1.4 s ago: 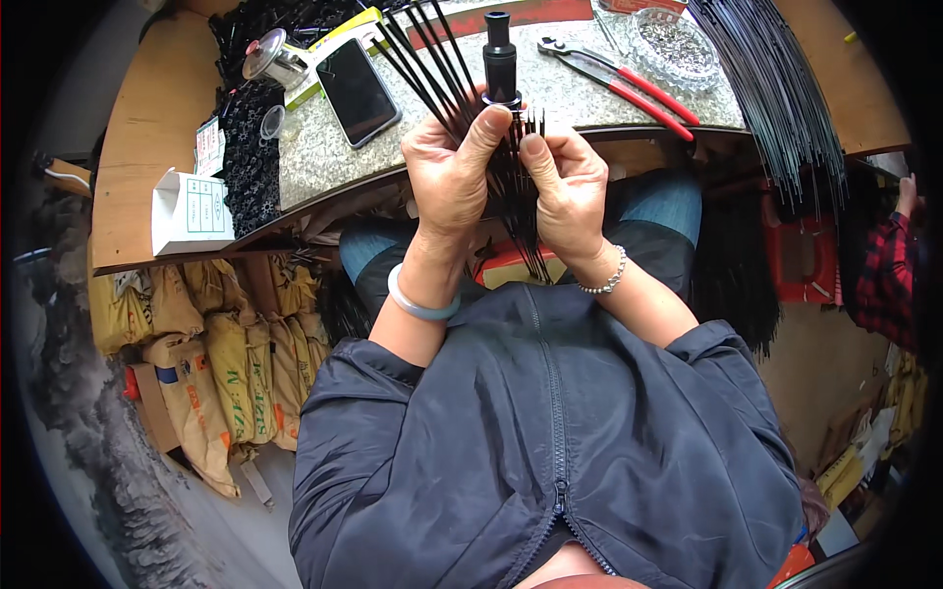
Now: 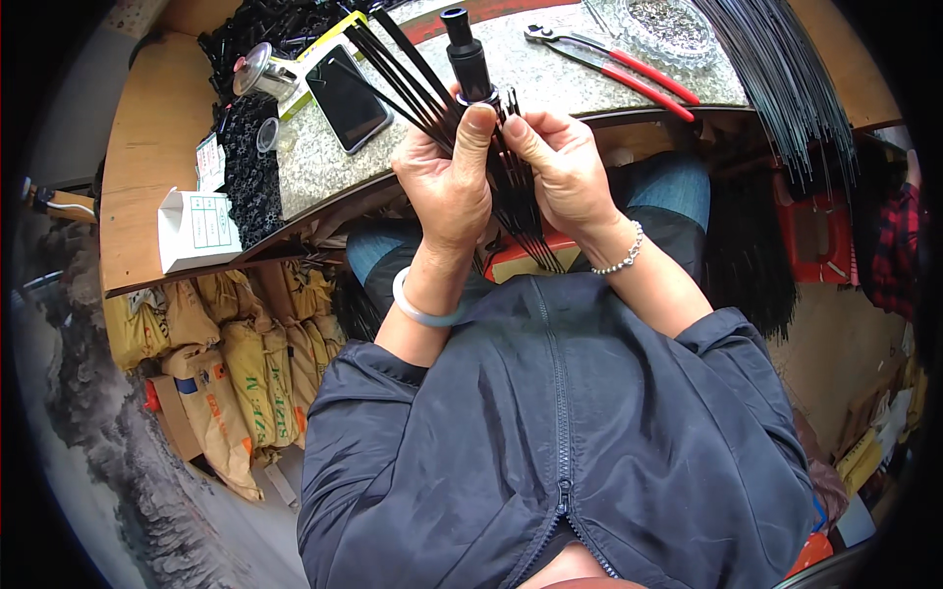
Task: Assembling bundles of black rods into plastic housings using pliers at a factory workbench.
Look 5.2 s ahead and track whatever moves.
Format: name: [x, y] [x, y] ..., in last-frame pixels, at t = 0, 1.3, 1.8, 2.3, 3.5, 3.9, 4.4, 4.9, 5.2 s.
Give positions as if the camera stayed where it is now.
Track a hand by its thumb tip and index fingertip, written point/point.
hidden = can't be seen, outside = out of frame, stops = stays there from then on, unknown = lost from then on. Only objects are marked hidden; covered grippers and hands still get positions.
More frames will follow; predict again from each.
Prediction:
black rod bundle with tubular plastic housing: [480, 121] [466, 135] [467, 135] [458, 134] [413, 128] [405, 144] [412, 143] [413, 153] [400, 159]
left hand: [484, 106]/[470, 84] [462, 132]/[459, 93] [451, 142]/[461, 90] [439, 143]/[445, 94] [476, 143]/[481, 93] [467, 110]/[479, 77] [477, 118]/[483, 136] [476, 120]/[474, 96] [466, 127]/[464, 99]
right hand: [509, 128]/[496, 124] [494, 135]/[490, 138] [490, 131]/[469, 137] [483, 134]/[466, 153] [456, 218]/[467, 192] [477, 225]/[494, 127] [463, 162]/[470, 145] [461, 175]/[471, 166] [527, 153]/[535, 153]

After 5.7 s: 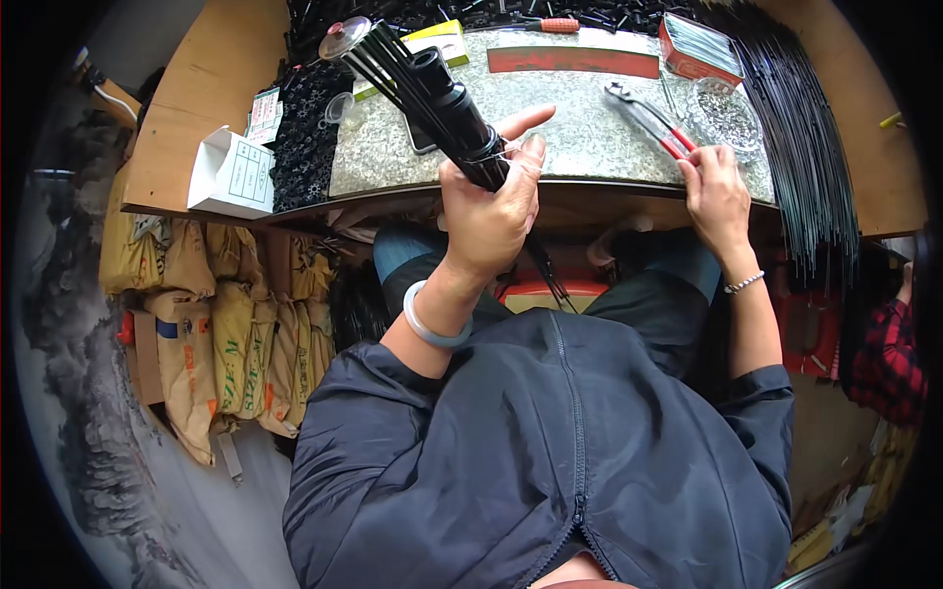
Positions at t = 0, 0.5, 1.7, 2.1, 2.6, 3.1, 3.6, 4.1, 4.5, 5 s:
black rod bundle with tubular plastic housing: [477, 153] [489, 144] [488, 166] [493, 168] [490, 158] [494, 164] [486, 143] [545, 166] [559, 172] [556, 168]
red-handled pliers: [656, 125] [640, 199] [603, 268] [602, 252] [602, 229] [609, 228] [629, 195] [644, 123] [639, 129] [637, 125]
left hand: [541, 144]/[550, 114] [530, 136]/[535, 112] [553, 161]/[569, 138] [555, 160]/[560, 128] [547, 157]/[555, 131] [552, 163]/[558, 136] [538, 145]/[544, 112] [593, 179]/[607, 169] [601, 187]/[610, 154] [595, 178]/[615, 168]
right hand: [688, 164]/[696, 163] [681, 253]/[685, 209] [643, 382]/[609, 326] [620, 350]/[617, 276] [647, 289]/[613, 245] [660, 264]/[636, 261] [661, 252]/[664, 219] [570, 199]/[576, 172] [581, 192]/[594, 172] [577, 190]/[584, 169]

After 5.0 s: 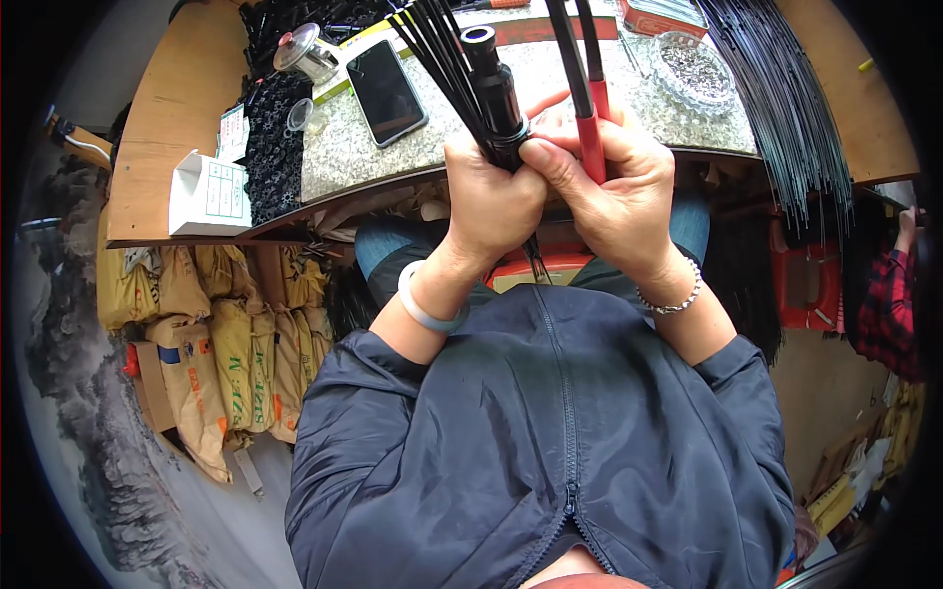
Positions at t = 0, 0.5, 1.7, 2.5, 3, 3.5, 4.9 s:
black rod bundle with tubular plastic housing: [504, 140] [497, 143] [463, 135] [462, 140] [470, 150] [471, 156] [453, 134]
red-handled pliers: [584, 82] [588, 84] [606, 152] [617, 179] [599, 187] [597, 246] [665, 87]
left hand: [549, 145]/[569, 131] [542, 131]/[553, 110] [504, 117]/[515, 92] [502, 118]/[505, 93] [517, 135]/[526, 138] [523, 134]/[529, 104] [511, 115]/[519, 96]
right hand: [526, 158]/[531, 135] [526, 173]/[531, 123] [665, 199]/[685, 172] [643, 246]/[658, 208] [655, 254]/[675, 241] [649, 324]/[616, 277] [681, 109]/[685, 100]

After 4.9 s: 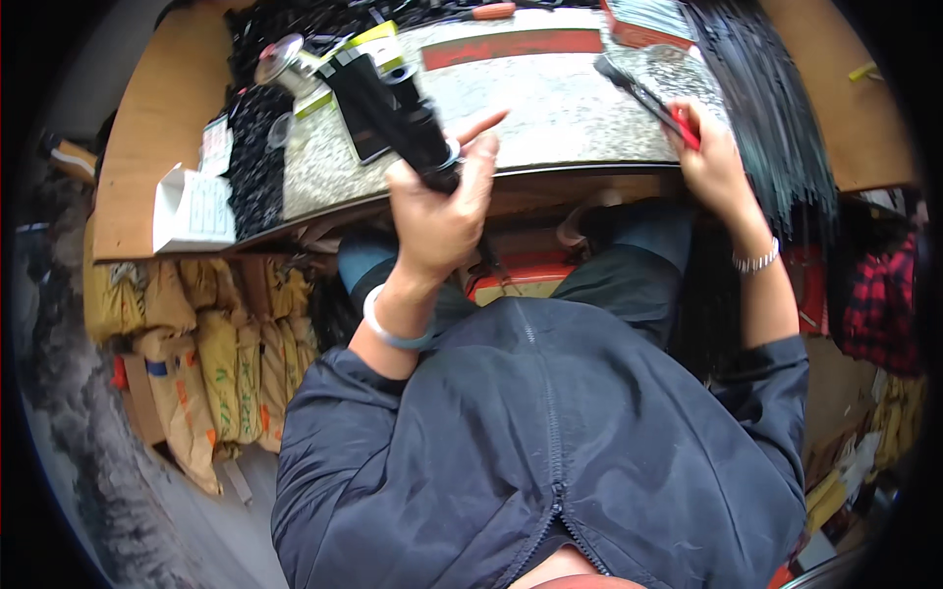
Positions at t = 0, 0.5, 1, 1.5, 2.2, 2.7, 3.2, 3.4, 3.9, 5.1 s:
black rod bundle with tubular plastic housing: [433, 159] [468, 156] [470, 169] [479, 172] [461, 162] [491, 167] [476, 180] [474, 181] [471, 174] [449, 158]
red-handled pliers: [650, 103] [587, 210] [547, 237] [554, 235] [672, 76] [572, 280] [516, 317] [532, 345] [508, 320] [515, 231]
left hand: [492, 139]/[501, 119] [516, 136]/[523, 123] [521, 151]/[528, 129] [527, 150]/[531, 121] [515, 141]/[518, 116] [542, 147]/[544, 123] [528, 170]/[533, 123] [526, 171]/[532, 124] [529, 167]/[529, 118] [505, 132]/[513, 107]
right hand: [665, 126]/[670, 116] [625, 245]/[591, 229] [605, 264]/[578, 244] [584, 257]/[607, 293] [696, 97]/[708, 92] [582, 170]/[587, 153] [509, 192]/[519, 173] [506, 194]/[517, 174] [499, 193]/[507, 167] [595, 256]/[583, 251]

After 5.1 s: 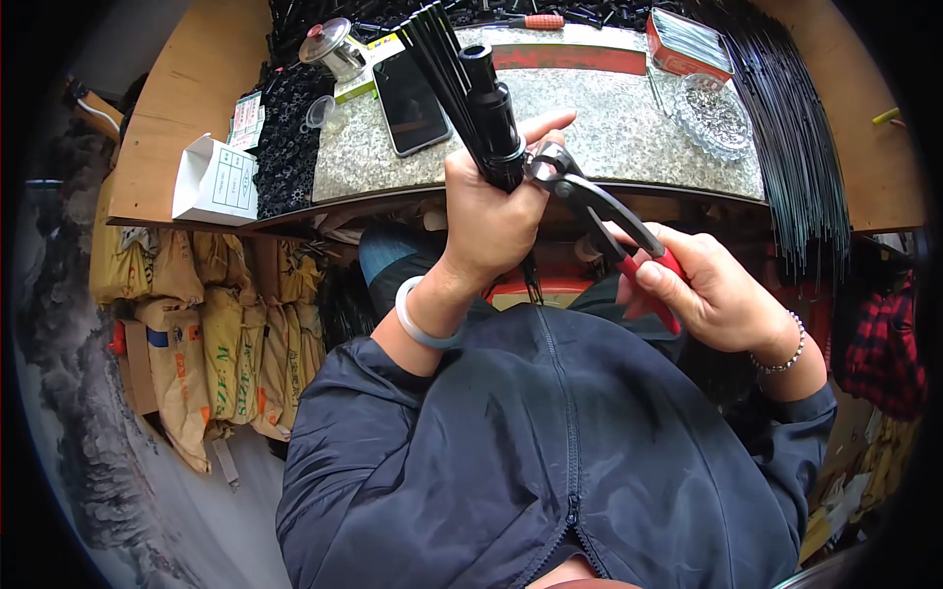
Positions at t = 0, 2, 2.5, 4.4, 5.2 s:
black rod bundle with tubular plastic housing: [501, 159] [384, 141] [416, 205] hidden hidden
red-handled pliers: [613, 230] [618, 135] stops
black rod bundle threaded with wire: hidden hidden hidden [641, 272] [625, 252]
left hand: [559, 141]/[566, 118] [430, 89]/[448, 49] [347, 145]/[394, 118] [583, 194]/[594, 164] [579, 189]/[584, 157]
right hand: [634, 269]/[620, 263] [645, 174]/[646, 138] [585, 392]/[579, 298] [733, 291]/[646, 199] [707, 245]/[614, 177]

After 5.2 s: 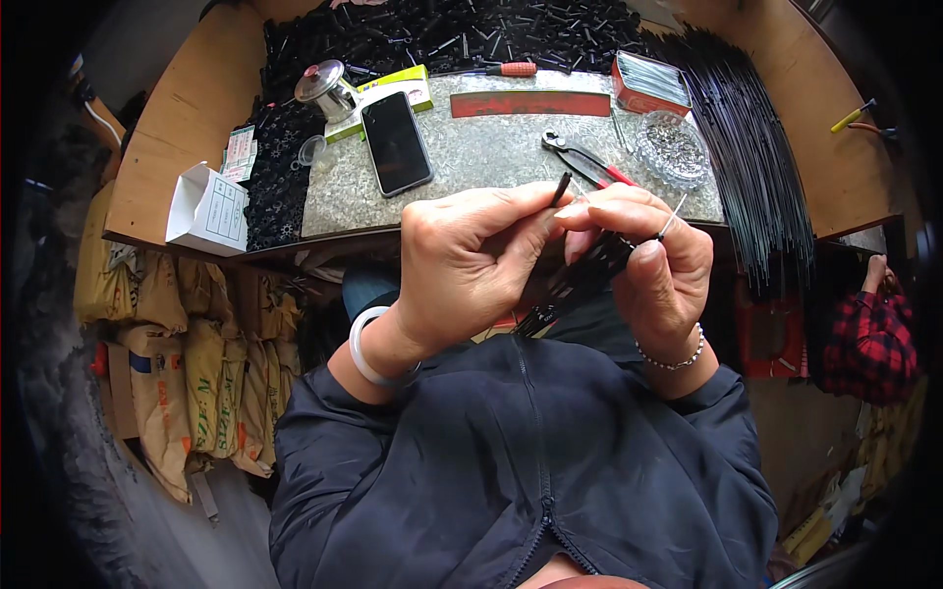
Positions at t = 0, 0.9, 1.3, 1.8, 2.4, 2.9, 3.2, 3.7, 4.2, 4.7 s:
black rod bundle threaded with wire: [589, 271] [602, 273] [578, 250] [576, 226] [580, 230] [551, 245] [569, 240] [575, 236] [587, 237] [592, 246]
small round black plastic cap: hidden hidden hidden hidden hidden [510, 72] [597, 115] [599, 135] [605, 159] [603, 173]
left hand: [550, 221]/[554, 194] [444, 221]/[443, 199] [298, 202]/[289, 197] [293, 200]/[287, 201] [283, 196]/[279, 187] [460, 76]/[496, 29] [564, 113]/[591, 79] [564, 129]/[591, 106] [594, 191]/[607, 136] [586, 201]/[597, 139]
right hand: [654, 255]/[578, 208] [728, 225]/[668, 208] [624, 240]/[636, 205] [579, 221]/[577, 196] [574, 226]/[574, 212] [557, 233]/[550, 226] [572, 225]/[563, 222] [573, 226]/[567, 206] [576, 227]/[572, 206] [602, 218]/[580, 210]

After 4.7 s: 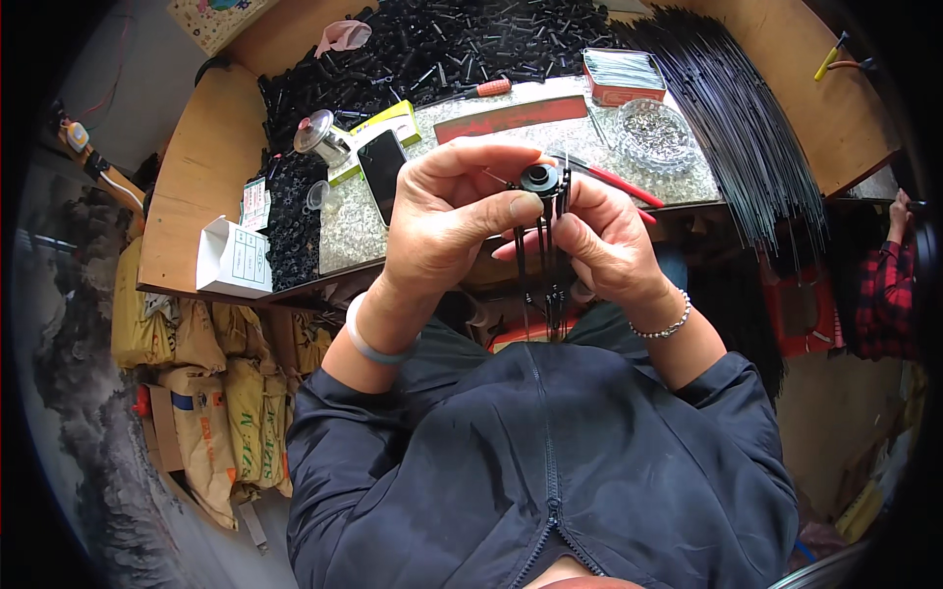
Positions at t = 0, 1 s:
small round black plastic cap: [539, 178] [527, 158]
left hand: [527, 207]/[529, 148] [540, 191]/[535, 136]
right hand: [557, 220]/[538, 216] [535, 211]/[539, 212]

